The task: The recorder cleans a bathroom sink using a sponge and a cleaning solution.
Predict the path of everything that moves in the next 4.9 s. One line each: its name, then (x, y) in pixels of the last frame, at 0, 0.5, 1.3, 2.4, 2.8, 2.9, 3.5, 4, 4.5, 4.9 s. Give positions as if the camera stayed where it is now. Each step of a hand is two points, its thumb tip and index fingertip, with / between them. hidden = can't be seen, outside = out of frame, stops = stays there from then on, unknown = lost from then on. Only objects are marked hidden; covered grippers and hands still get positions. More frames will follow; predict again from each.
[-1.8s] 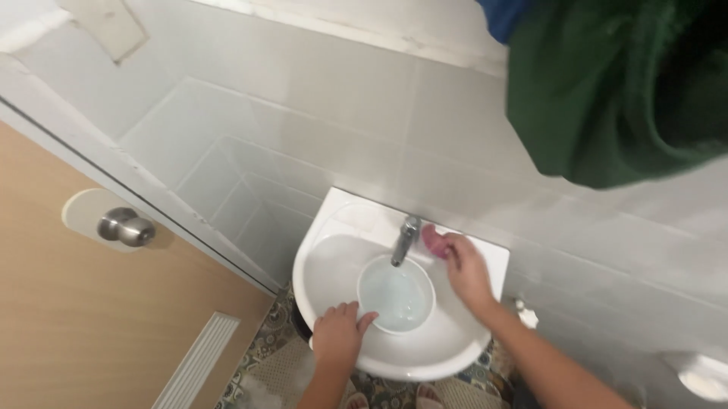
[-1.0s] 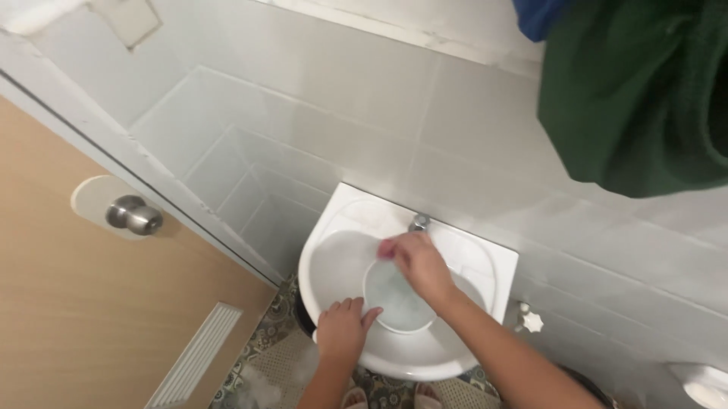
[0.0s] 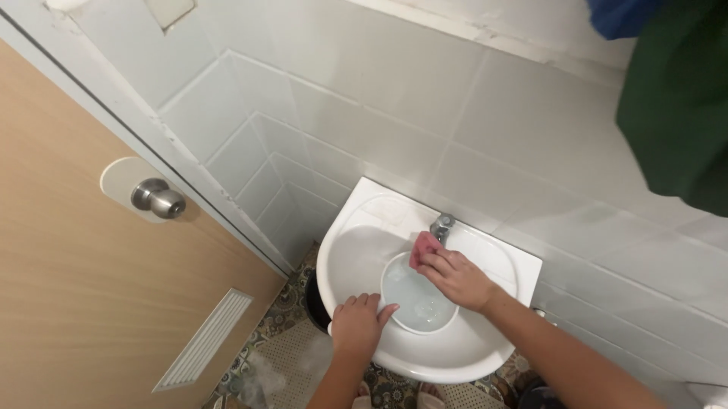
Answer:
pink sponge: (423, 248) (428, 267) (432, 266) (458, 281) (448, 276) (451, 287) (444, 313) (427, 290) (421, 281) (443, 347)
white plastic water dipper: (417, 293) (417, 293) (417, 293) (422, 299) (382, 287) (379, 282) (382, 280) (380, 279) (372, 265) (383, 277)
left hand: (397, 308)/(376, 309) (398, 307)/(377, 309) (396, 305)/(375, 309) (401, 327)/(376, 327) (382, 334)/(363, 332) (378, 333)/(360, 329) (377, 332)/(363, 338) (375, 327)/(365, 335) (366, 314)/(360, 321) (375, 327)/(358, 332)
right hand: (437, 280)/(421, 266) (436, 280)/(430, 262) (436, 275)/(434, 261) (470, 298)/(461, 288) (461, 300)/(452, 285) (451, 304)/(445, 292) (434, 320)/(437, 317) (428, 308)/(421, 295) (412, 303)/(405, 292) (441, 357)/(426, 352)

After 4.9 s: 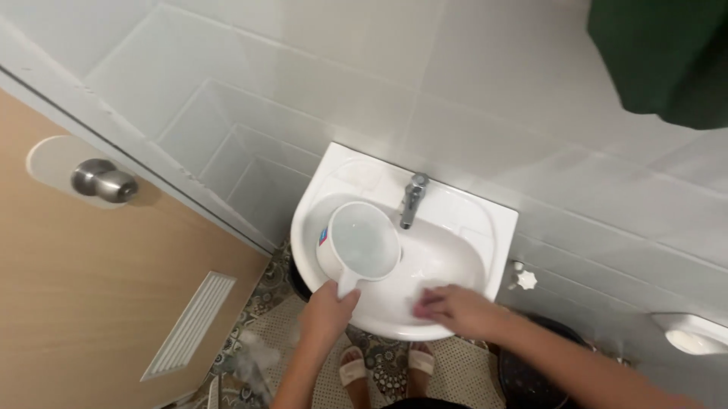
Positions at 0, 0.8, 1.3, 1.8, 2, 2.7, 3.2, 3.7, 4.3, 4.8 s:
pink sponge: (425, 304) (465, 304) (492, 231) (483, 213) (436, 196) (468, 207) (494, 246) (464, 310) (499, 285) (481, 266)
left hand: (357, 292)/(341, 298) (356, 288)/(344, 302) (358, 295)/(340, 280) (417, 304)/(411, 297) (419, 307)/(412, 306) (414, 307)/(408, 310) (415, 307)/(408, 310) (416, 299)/(417, 295) (409, 328)/(407, 323) (392, 348)/(384, 333)
right hand: (424, 314)/(410, 311) (458, 299)/(464, 302) (481, 247)/(484, 235) (478, 232)/(482, 218) (442, 215)/(440, 205) (468, 221)/(462, 213) (488, 257)/(487, 250) (464, 309)/(452, 309) (495, 291)/(488, 288) (479, 277)/(478, 265)

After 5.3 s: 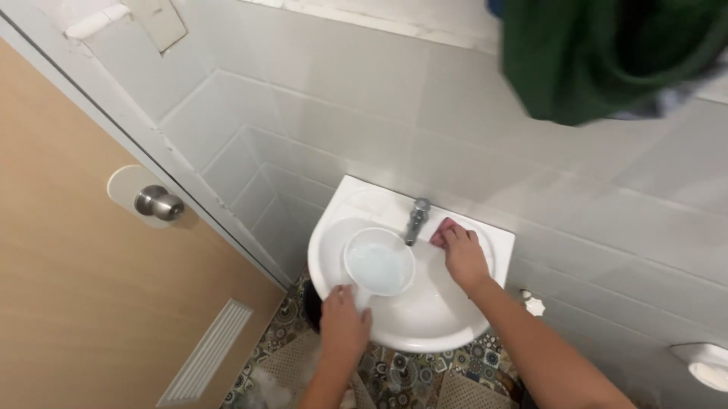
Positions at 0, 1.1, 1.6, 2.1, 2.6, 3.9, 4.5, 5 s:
pink sponge: (442, 232) (371, 198) (323, 193) (324, 194) (334, 201) (362, 256) (442, 274) (368, 275)
white plastic water dipper: (379, 262) (379, 262) (379, 262) (379, 262) (379, 262) (379, 262) (385, 262) (332, 176)
left hand: (369, 309)/(350, 285) (329, 260)/(333, 239) (331, 263)/(326, 239) (329, 262)/(326, 246) (328, 260)/(323, 243) (364, 269)/(362, 283) (372, 294)/(365, 304) (327, 213)/(329, 222)
right hand: (453, 243)/(449, 233) (371, 209)/(375, 203) (327, 204)/(324, 194) (327, 205)/(323, 197) (340, 215)/(338, 205) (383, 246)/(374, 248) (432, 272)/(435, 274) (368, 278)/(370, 272)

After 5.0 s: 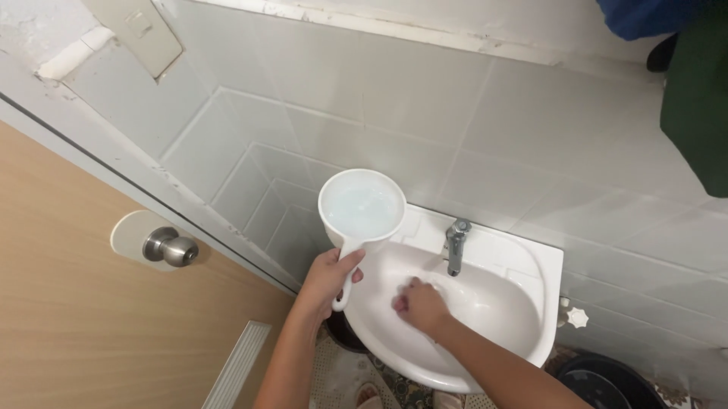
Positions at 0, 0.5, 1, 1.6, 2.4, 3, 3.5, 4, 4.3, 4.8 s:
pink sponge: (402, 303) (420, 230) (434, 236) (481, 249) (429, 235) (434, 234) (421, 246) (384, 303) (403, 298) (421, 306)
white plastic water dipper: (362, 208) (362, 207) (373, 214) (377, 213) (375, 212) (375, 216) (369, 224) (341, 260) (326, 265) (321, 274)
left hand: (361, 252)/(363, 260) (362, 255)/(363, 264) (372, 262)/(372, 270) (371, 263)/(372, 269) (375, 260)/(371, 265) (377, 263)/(372, 269) (369, 275)/(365, 280) (337, 323)/(323, 326) (332, 332)/(320, 339) (329, 340)/(318, 346)
right hand: (403, 307)/(404, 300) (405, 252)/(403, 234) (422, 260)/(422, 232) (486, 277)/(471, 245) (416, 263)/(418, 236) (419, 257)/(423, 237) (410, 274)/(410, 253) (384, 310)/(380, 291) (397, 307)/(398, 287) (409, 316)/(402, 303)

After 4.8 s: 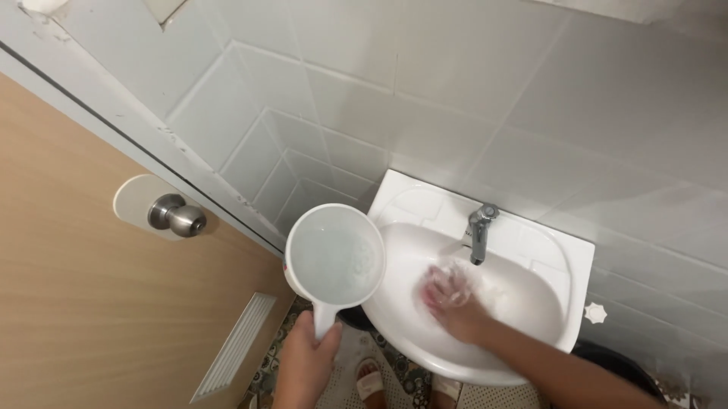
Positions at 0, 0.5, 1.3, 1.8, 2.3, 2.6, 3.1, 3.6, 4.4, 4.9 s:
pink sponge: (433, 293) (361, 296) (363, 237) (363, 304) (403, 309) (492, 318) (413, 312) (434, 288) (542, 308) (532, 242)
white plastic water dipper: (334, 257) (314, 265) (310, 264) (306, 262) (346, 255) (371, 255) (379, 262) (379, 261) (404, 269) (412, 271)
left hand: (339, 325)/(327, 330) (324, 332)/(315, 338) (318, 340)/(305, 337) (307, 337)/(294, 339) (333, 332)/(319, 331) (356, 328)/(340, 330) (370, 338)/(355, 334) (370, 338)/(357, 333) (395, 345)/(384, 333) (403, 347)/(389, 339)
right hand: (421, 303)/(414, 289) (355, 304)/(354, 270) (348, 261)/(358, 226) (368, 311)/(362, 287) (398, 308)/(404, 296) (459, 335)/(467, 315) (403, 319)/(398, 300) (410, 305)/(404, 281) (552, 331)/(529, 306) (519, 264)/(520, 241)

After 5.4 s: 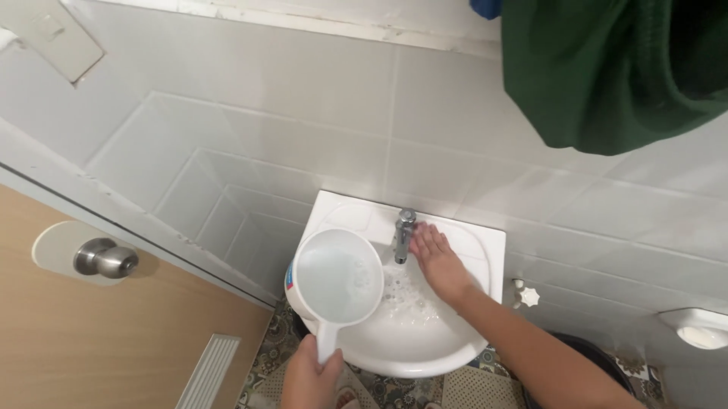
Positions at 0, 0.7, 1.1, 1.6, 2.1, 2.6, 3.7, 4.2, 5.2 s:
pink sponge: (419, 236) (374, 214) (379, 221) (355, 220) (360, 284) (378, 286) (444, 340) (484, 313) (436, 233)
white plastic water dipper: (337, 277) (298, 271) (311, 266) (295, 254) (305, 256) (323, 266) (314, 282) (345, 283) (351, 290)
left hand: (338, 353)/(327, 347) (305, 351)/(293, 342) (310, 342)/(300, 339) (292, 333)/(279, 330) (298, 334)/(285, 330) (317, 344)/(301, 341) (319, 365)/(306, 372) (351, 364)/(339, 367) (356, 371)/(347, 365)
right hand: (427, 256)/(421, 234) (366, 231)/(373, 209) (368, 243)/(378, 221) (351, 240)/(354, 216) (355, 285)/(354, 275) (364, 292)/(361, 279) (424, 351)/(420, 346) (480, 329)/(470, 309) (431, 256)/(429, 231)

